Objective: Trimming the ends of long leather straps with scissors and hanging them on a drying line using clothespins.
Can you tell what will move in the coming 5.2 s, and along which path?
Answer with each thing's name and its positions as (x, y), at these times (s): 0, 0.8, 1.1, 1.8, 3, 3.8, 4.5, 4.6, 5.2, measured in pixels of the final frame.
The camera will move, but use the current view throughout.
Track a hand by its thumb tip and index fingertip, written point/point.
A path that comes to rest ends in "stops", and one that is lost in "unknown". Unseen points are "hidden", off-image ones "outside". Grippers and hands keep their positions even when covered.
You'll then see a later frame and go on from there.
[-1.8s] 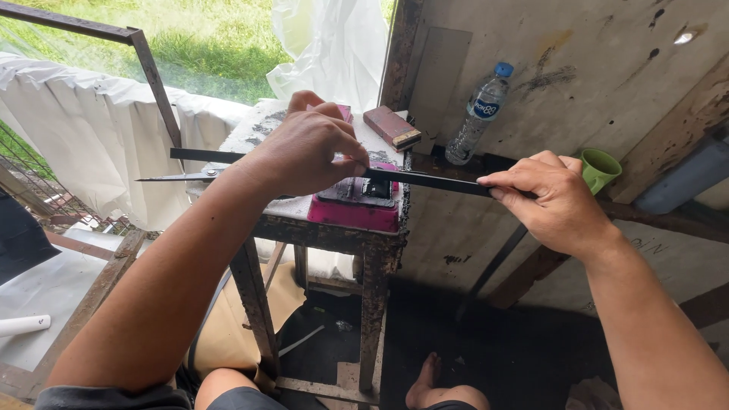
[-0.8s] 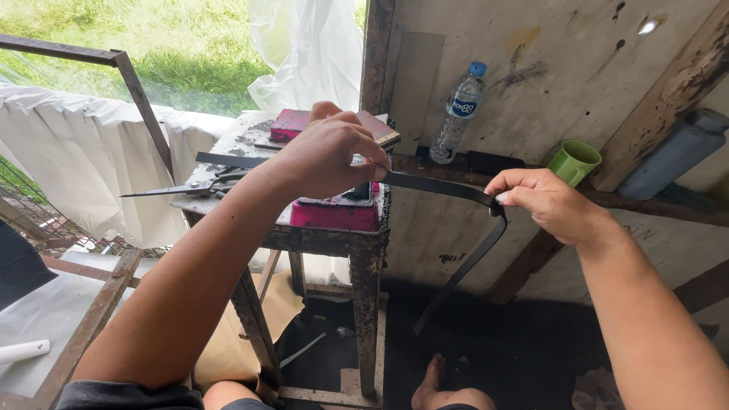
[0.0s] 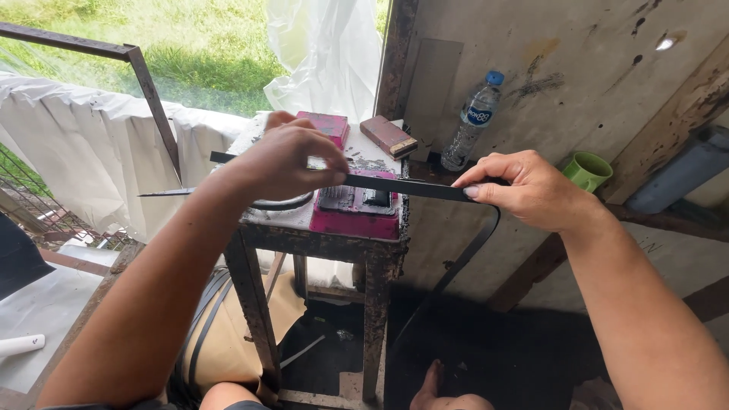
long black leather strap: (453, 194) (453, 195) (482, 199) (504, 202) (448, 189) (458, 223) (516, 229) (522, 230) (529, 213)
left hand: (347, 183)/(342, 177) (331, 182)/(332, 176) (367, 185)/(367, 179) (396, 178)/(392, 181) (335, 180)/(328, 177) (306, 178)/(311, 174) (375, 186)/(374, 183) (380, 186)/(379, 182) (402, 177)/(400, 177)
right hand: (470, 190)/(456, 186) (468, 193)/(455, 189) (497, 200)/(485, 195) (523, 201)/(508, 199) (458, 186)/(444, 181) (433, 186)/(420, 182) (494, 199)/(483, 195) (499, 198)/(487, 194) (524, 187)/(507, 188)

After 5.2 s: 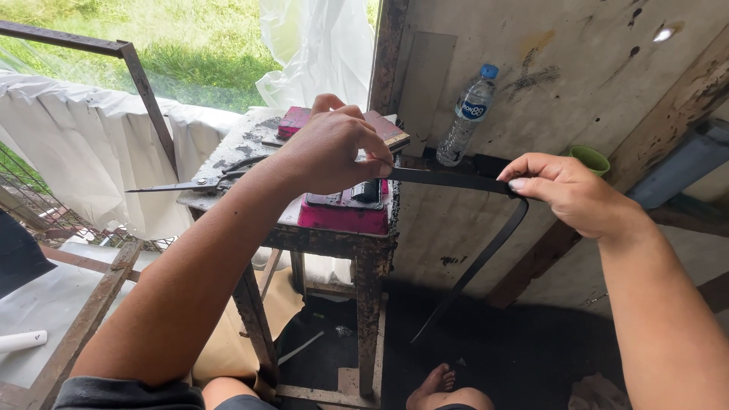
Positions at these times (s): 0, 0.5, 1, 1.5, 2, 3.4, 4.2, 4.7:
long black leather strap: (521, 207) (501, 213) (485, 211) (457, 220) (471, 215) (545, 209) (531, 188) (511, 171)
left hand: (392, 171)/(390, 171) (401, 164)/(397, 170) (344, 172)/(347, 172) (316, 171)/(317, 167) (341, 175)/(343, 174) (397, 182)/(401, 177) (381, 162)/(378, 170) (376, 160)/(371, 165)
right hand: (516, 181)/(500, 183) (495, 164)/(473, 176) (461, 177)/(452, 179) (439, 184)/(426, 177) (459, 189)/(446, 182) (544, 175)/(536, 170) (523, 129)/(518, 126) (506, 122)/(500, 120)

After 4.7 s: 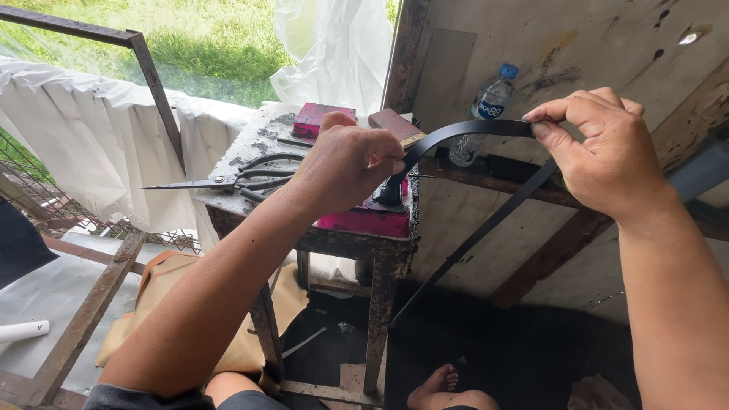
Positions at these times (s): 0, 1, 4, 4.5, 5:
long black leather strap: (541, 177) (584, 221) outside outside hidden
left hand: (401, 162)/(395, 166) (427, 170)/(434, 163) unknown
right hand: (537, 127)/(531, 124) (582, 155)/(578, 146) outside unknown

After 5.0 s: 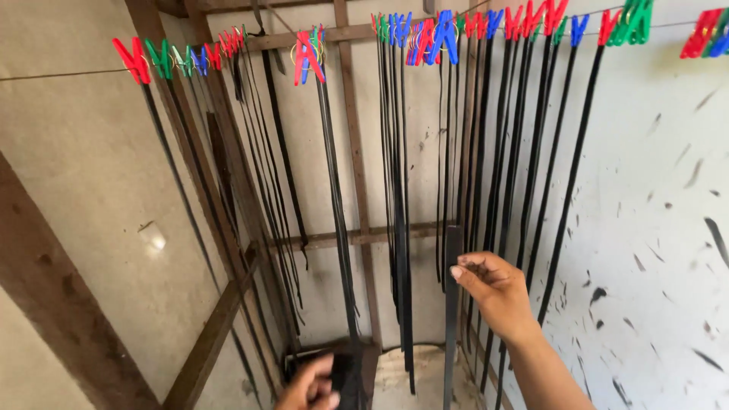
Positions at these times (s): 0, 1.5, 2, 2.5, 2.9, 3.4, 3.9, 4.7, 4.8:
long black leather strap: (451, 336) (440, 256) (445, 236) (458, 206) (460, 197) (463, 193) (463, 194) (446, 191) (448, 191)
red plastic clothespin: hidden (418, 41) (422, 29) (415, 38) (426, 43) (427, 42) (431, 39) stops
left hand: (339, 376)/(334, 341) (447, 70)/(422, 8) (417, 49)/(423, 4) (391, 25)/(414, 29) (392, 26)/(409, 42) (395, 25)/(413, 39) (399, 25)/(421, 29) (403, 24)/outside (400, 15)/(425, 15)
right hand: (455, 274)/(456, 265) (442, 228)/(441, 223) (444, 188)/(443, 182) (458, 121)/(458, 111) (461, 107)/(461, 105) (464, 102)/(461, 95) (461, 106)/(461, 100) (446, 108)/(449, 85) (446, 110)/(448, 88)

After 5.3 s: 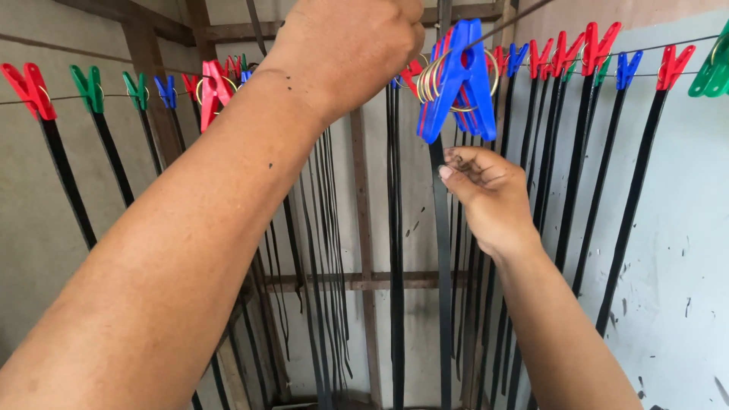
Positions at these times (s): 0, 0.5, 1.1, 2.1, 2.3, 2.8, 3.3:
long black leather strap: (444, 273) (456, 272) (439, 267) (416, 272) (411, 275) (397, 266) (393, 271)
red plastic clothespin: (411, 75) (406, 76) (407, 76) (399, 45) hidden hidden hidden
left hand: (360, 40)/(384, 55) (369, 43)/(385, 57) (372, 43)/(398, 51) (417, 61)/(434, 66) (410, 73)/(428, 59) (399, 51)/(406, 40) (379, 34)/(404, 31)
right hand: (444, 171)/(444, 156) (442, 177)/(438, 165) (436, 167)/(432, 156) (430, 183)/(414, 182) (430, 210)/(407, 215) (416, 254)/(391, 259) (416, 282)/(392, 286)

